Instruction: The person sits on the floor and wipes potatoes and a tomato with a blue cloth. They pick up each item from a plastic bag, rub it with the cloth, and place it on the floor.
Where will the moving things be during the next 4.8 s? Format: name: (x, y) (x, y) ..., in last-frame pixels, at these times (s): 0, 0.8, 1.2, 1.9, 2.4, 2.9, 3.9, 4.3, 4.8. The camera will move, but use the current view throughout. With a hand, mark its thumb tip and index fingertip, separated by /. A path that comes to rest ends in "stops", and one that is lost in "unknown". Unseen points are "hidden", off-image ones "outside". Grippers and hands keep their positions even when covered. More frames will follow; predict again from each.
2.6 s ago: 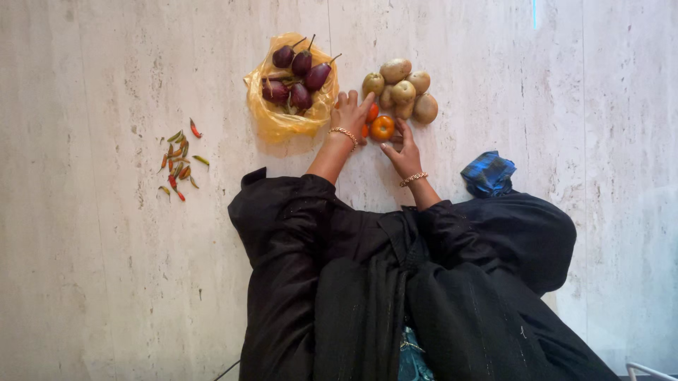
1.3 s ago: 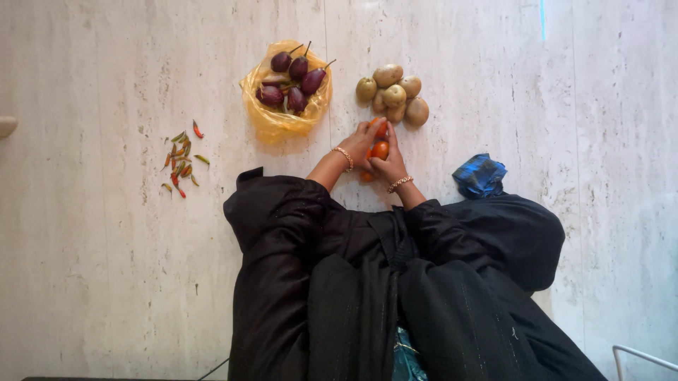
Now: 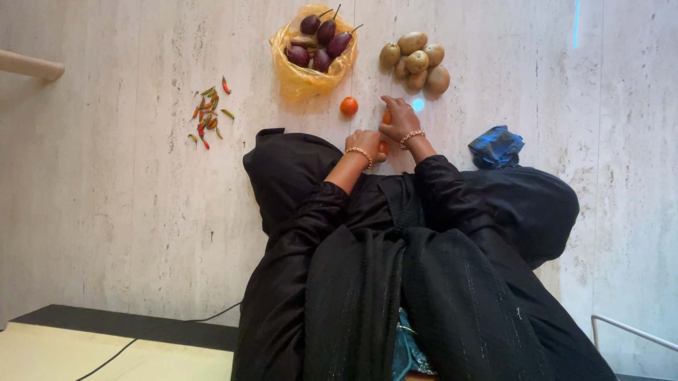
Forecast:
bunch of potatoes: (412, 59) (412, 59) (412, 59) (412, 59) (412, 59) (412, 59) (423, 61) (423, 71) (413, 120)
red tomato: (381, 149) (319, 40) (314, 83) stops
orange tomato: (349, 106) (349, 106) (344, 101) (326, 74) (311, 84) (298, 93) stops
orange-red tomato: (388, 117) hidden hidden (330, 49) (288, 73) stops
left hand: (382, 159)/(380, 148) (322, 58)/(315, 28) (291, 52)/(294, 45) (287, 80)/(275, 39) (281, 76)/(270, 35) (296, 78)/(280, 46) (398, 78)/(436, 27) (402, 89)/(435, 40) (396, 135)/(419, 89)
right hand: (383, 124)/(383, 96) (357, 112)/(364, 94) (341, 117)/(344, 90) (324, 48)/(325, 40) (330, 93)/(333, 77) (384, 105)/(387, 83) (422, 89)/(444, 35) (422, 95)/(433, 50) (413, 144)/(421, 106)

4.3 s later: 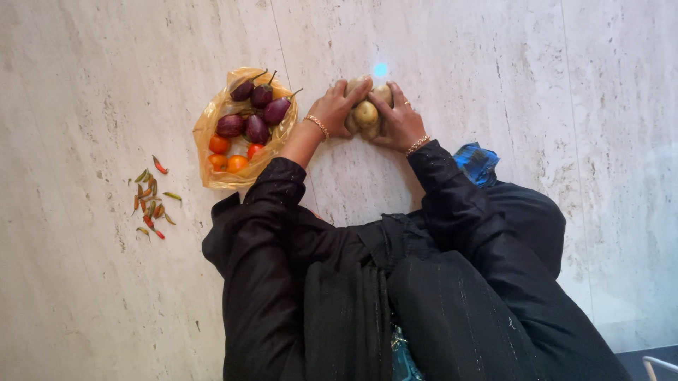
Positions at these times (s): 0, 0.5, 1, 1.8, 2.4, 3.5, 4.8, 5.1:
yellow plastic bag: (244, 133) (244, 133) (244, 133) (244, 133) (244, 133) (238, 123) (245, 117) (245, 117)
large oval potato: hidden hidden hidden hidden hidden (290, 138) (325, 169) (327, 172)
bunch of potatoes: (366, 109) (368, 174) (365, 178) (342, 157) (225, 120) stops
round brown potato: hidden hidden hidden hidden hidden (177, 132) (168, 105) (207, 132)
left hand: (348, 135)/(369, 80) (353, 188)/(365, 141) (358, 197)/(347, 142) (334, 176)/(332, 116) (245, 136)/(199, 94) (239, 141)/(182, 110) (192, 96)/(168, 92) (219, 114)/(207, 113)
right hand: (371, 139)/(370, 92) (373, 196)/(371, 158) (370, 190)/(372, 155) (347, 176)/(351, 137) (247, 137)/(233, 106) (298, 149)/(284, 127) (329, 185)/(321, 162) (330, 186)/(321, 164)

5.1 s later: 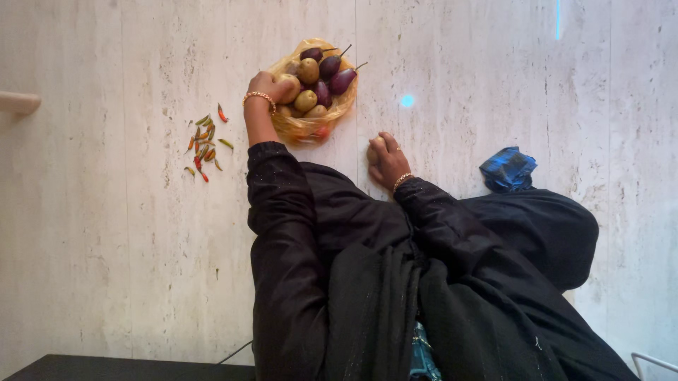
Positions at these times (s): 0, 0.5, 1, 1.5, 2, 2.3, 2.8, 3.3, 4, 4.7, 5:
blue checked cloth: (507, 169) (507, 169) (507, 169) (507, 169) (507, 169) (507, 169) (507, 169) (507, 169) (447, 152) (432, 127) (431, 137)
large oval potato: (376, 149) (377, 152) (376, 150) (392, 153) (415, 141) (413, 142) (406, 137) (447, 142) (394, 140) stops
round brown potato: (286, 87) (269, 76) (271, 71) stops
left hand: (291, 82)/(278, 82) (301, 87)/(278, 73) (312, 118)/(285, 86) (344, 147)/(333, 130) (426, 169)/(418, 135) (449, 235)/(490, 219) (558, 328)/(602, 328) (406, 132)/(411, 126) (382, 126)/(399, 130) (390, 129)/(405, 130) (390, 132)/(402, 130)
right hand: (374, 166)/(373, 141) (374, 169)/(373, 143) (375, 165)/(374, 139) (381, 166)/(395, 135) (404, 151)/(421, 130) (402, 150)/(419, 128) (403, 151)/(405, 125) (442, 157)/(453, 118) (443, 149)/(443, 141) (430, 140)/(426, 123) (430, 134)/(422, 125)

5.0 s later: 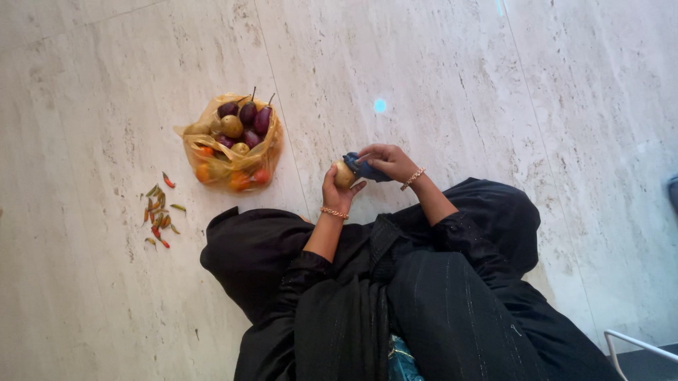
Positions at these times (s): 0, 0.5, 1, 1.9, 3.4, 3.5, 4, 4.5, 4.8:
blue checked cloth: (366, 167) (368, 163) (383, 150) (371, 162) (380, 167) (380, 168) (364, 174) (370, 164) (363, 171)
large oval potato: (343, 175) (345, 175) (342, 175) (348, 178) (354, 180) stops
left hand: (332, 167)/(346, 161) (336, 168)/(345, 161) (336, 171)/(345, 160) (338, 168)/(352, 167) (342, 167)/(356, 171) (340, 167)/(358, 171) (339, 167)/(357, 177) (346, 165)/(359, 169) (348, 167)/(357, 170)
right hand: (367, 163)/(358, 155) (369, 161)/(371, 142) (382, 145)/(385, 143) (381, 158)/(373, 155) (386, 166)/(385, 159) (385, 166)/(384, 162) (362, 180)/(365, 174) (366, 168)/(365, 158) (363, 174)/(359, 165)

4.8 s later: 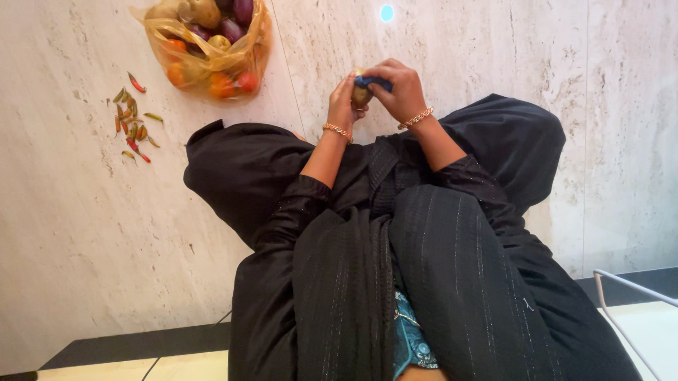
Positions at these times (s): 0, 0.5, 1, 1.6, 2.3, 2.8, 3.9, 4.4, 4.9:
blue checked cloth: (372, 83) (371, 92) (387, 71) (392, 68) (383, 69) (372, 86) (376, 69) (366, 83) (379, 63)
large oval potato: (360, 90) (352, 82) (362, 83) (374, 90) (364, 88) (358, 82) (357, 86) (353, 80) (364, 83)
left hand: (350, 75)/(361, 78) (333, 75)/(347, 76) (368, 84)/(363, 73) (366, 84)/(374, 79) (345, 71)/(367, 89) (342, 70)/(359, 85) (338, 71)/(361, 84) (336, 69)/(359, 81) (346, 65)/(365, 89)
right hand: (370, 86)/(367, 74) (369, 97)/(364, 85) (384, 74)/(383, 61) (388, 71)/(388, 59) (379, 73)/(380, 62) (369, 89)/(368, 76) (373, 70)/(373, 60) (368, 84)/(367, 74) (377, 60)/(380, 54)

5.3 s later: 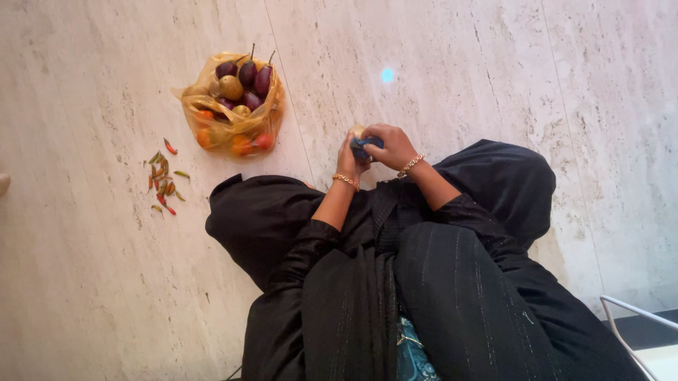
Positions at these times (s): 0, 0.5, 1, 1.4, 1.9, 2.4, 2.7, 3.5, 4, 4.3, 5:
blue checked cloth: (366, 147) (372, 141) (375, 130) (361, 148) (370, 131) (361, 145) (372, 126) (369, 129) (363, 140) (371, 125) (363, 135)
left hand: (348, 132)/(361, 141) (354, 136)/(369, 149) (356, 139)/(369, 151) (341, 133)/(357, 145) (351, 139)/(359, 156) (342, 133)/(350, 137) (358, 137)/(363, 137) (349, 137)/(357, 135) (346, 134)/(345, 132) (352, 136)/(361, 137) (338, 132)/(346, 128)
right hand: (367, 146)/(365, 137) (375, 138)/(370, 130) (374, 131)/(372, 122) (363, 157)/(362, 139) (370, 134)/(370, 125) (362, 148)/(361, 138) (371, 130)/(372, 121) (367, 133)/(368, 123) (360, 144)/(361, 134) (369, 129)/(371, 119) (363, 141)/(363, 131)

